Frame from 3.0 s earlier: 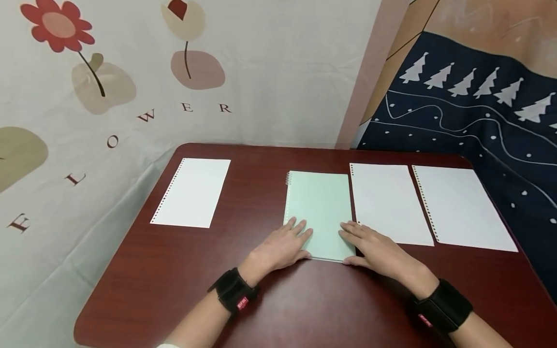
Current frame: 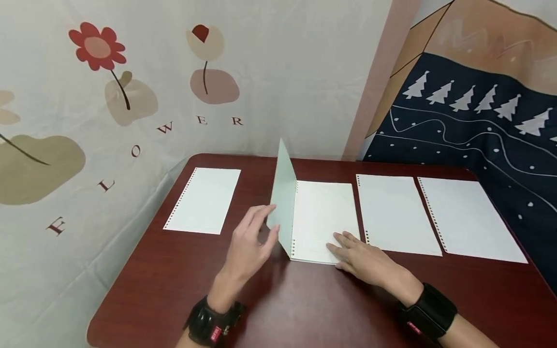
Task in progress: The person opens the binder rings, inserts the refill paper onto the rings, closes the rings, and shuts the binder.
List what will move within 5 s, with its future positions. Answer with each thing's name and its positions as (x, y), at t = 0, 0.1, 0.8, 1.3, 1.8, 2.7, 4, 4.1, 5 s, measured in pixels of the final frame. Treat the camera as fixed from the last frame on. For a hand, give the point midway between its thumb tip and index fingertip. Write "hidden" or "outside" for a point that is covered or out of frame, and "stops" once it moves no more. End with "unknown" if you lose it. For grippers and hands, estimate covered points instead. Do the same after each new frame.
mint green ring binder: (312, 215) (307, 215) (295, 215) (295, 218) stops
left hand: (277, 217) (264, 215) (234, 225) (234, 238) (236, 243) (237, 237) (295, 184) stops
right hand: (335, 256) (337, 258) (336, 256) (336, 255) (336, 256) (336, 255) (303, 181) stops

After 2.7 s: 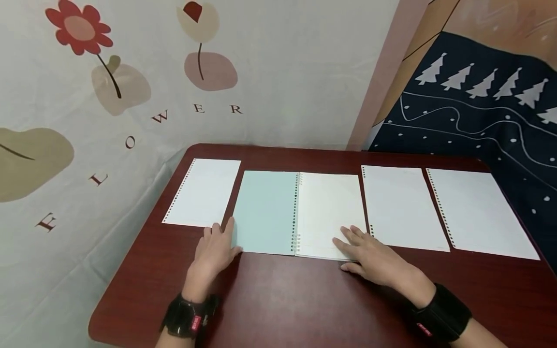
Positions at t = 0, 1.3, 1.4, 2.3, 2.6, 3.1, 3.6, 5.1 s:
left hand: (238, 233) (297, 177) (298, 176) (297, 174) (297, 175) (294, 180) (297, 184) (295, 185)
right hand: (341, 253) (306, 174) (306, 174) (304, 172) (305, 173) (305, 177) (303, 182) (305, 183)

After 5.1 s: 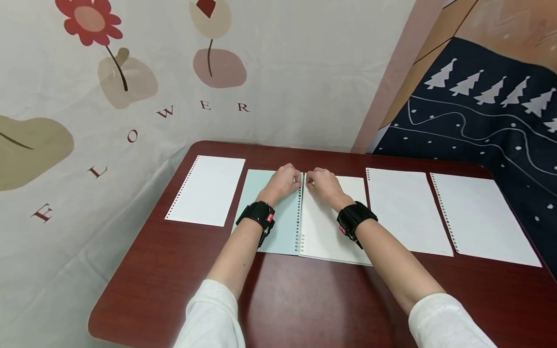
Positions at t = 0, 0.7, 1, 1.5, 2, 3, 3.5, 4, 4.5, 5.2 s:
left hand: (300, 185) (295, 191) (296, 211) (298, 231) (298, 236) (299, 236) (294, 245) (298, 251) (296, 250) (302, 244)
right hand: (310, 184) (318, 190) (324, 211) (310, 231) (307, 235) (305, 236) (308, 245) (305, 253) stops

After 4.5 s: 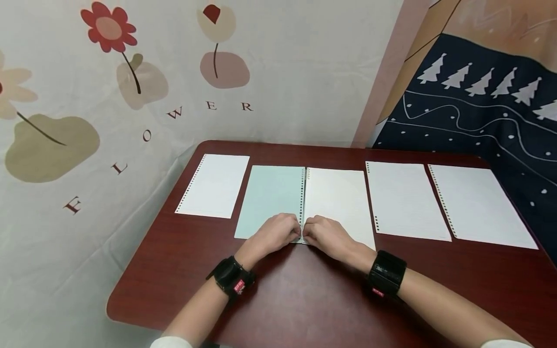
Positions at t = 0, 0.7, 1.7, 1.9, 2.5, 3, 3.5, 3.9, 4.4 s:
left hand: (299, 238) (304, 232) (298, 230) (296, 221) (300, 203) (334, 199) (368, 209) (382, 212) (379, 225)
right hand: (307, 240) (306, 237) (310, 233) (315, 228) (356, 213) (392, 203) (432, 207) (438, 215) (433, 212)

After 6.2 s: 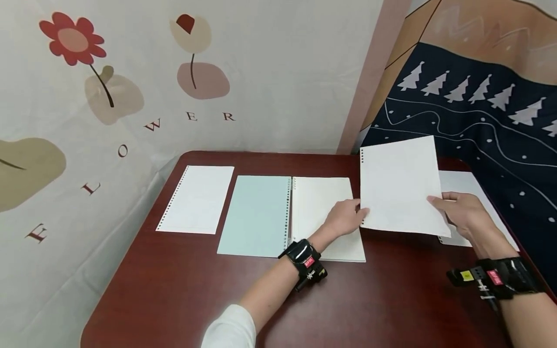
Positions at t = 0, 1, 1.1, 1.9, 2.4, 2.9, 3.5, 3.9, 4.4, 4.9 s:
white punched refill sheet: (401, 188) (332, 207) (330, 208) (326, 210) (326, 211) stops
left hand: (367, 209) (302, 221) (298, 225) (296, 230) (295, 224) (294, 229) (296, 227) (296, 224) (298, 218) (299, 192)

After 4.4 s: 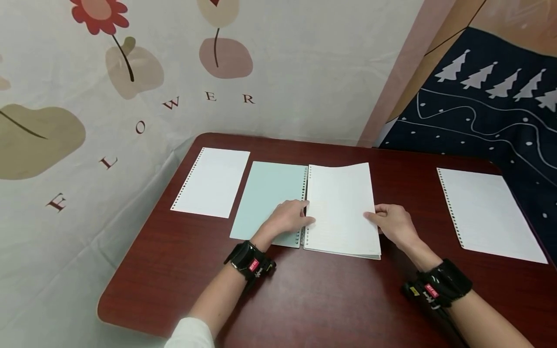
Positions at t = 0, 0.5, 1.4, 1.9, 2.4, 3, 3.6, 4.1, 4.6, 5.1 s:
left hand: (314, 210) (317, 184) (319, 182) (318, 179) stops

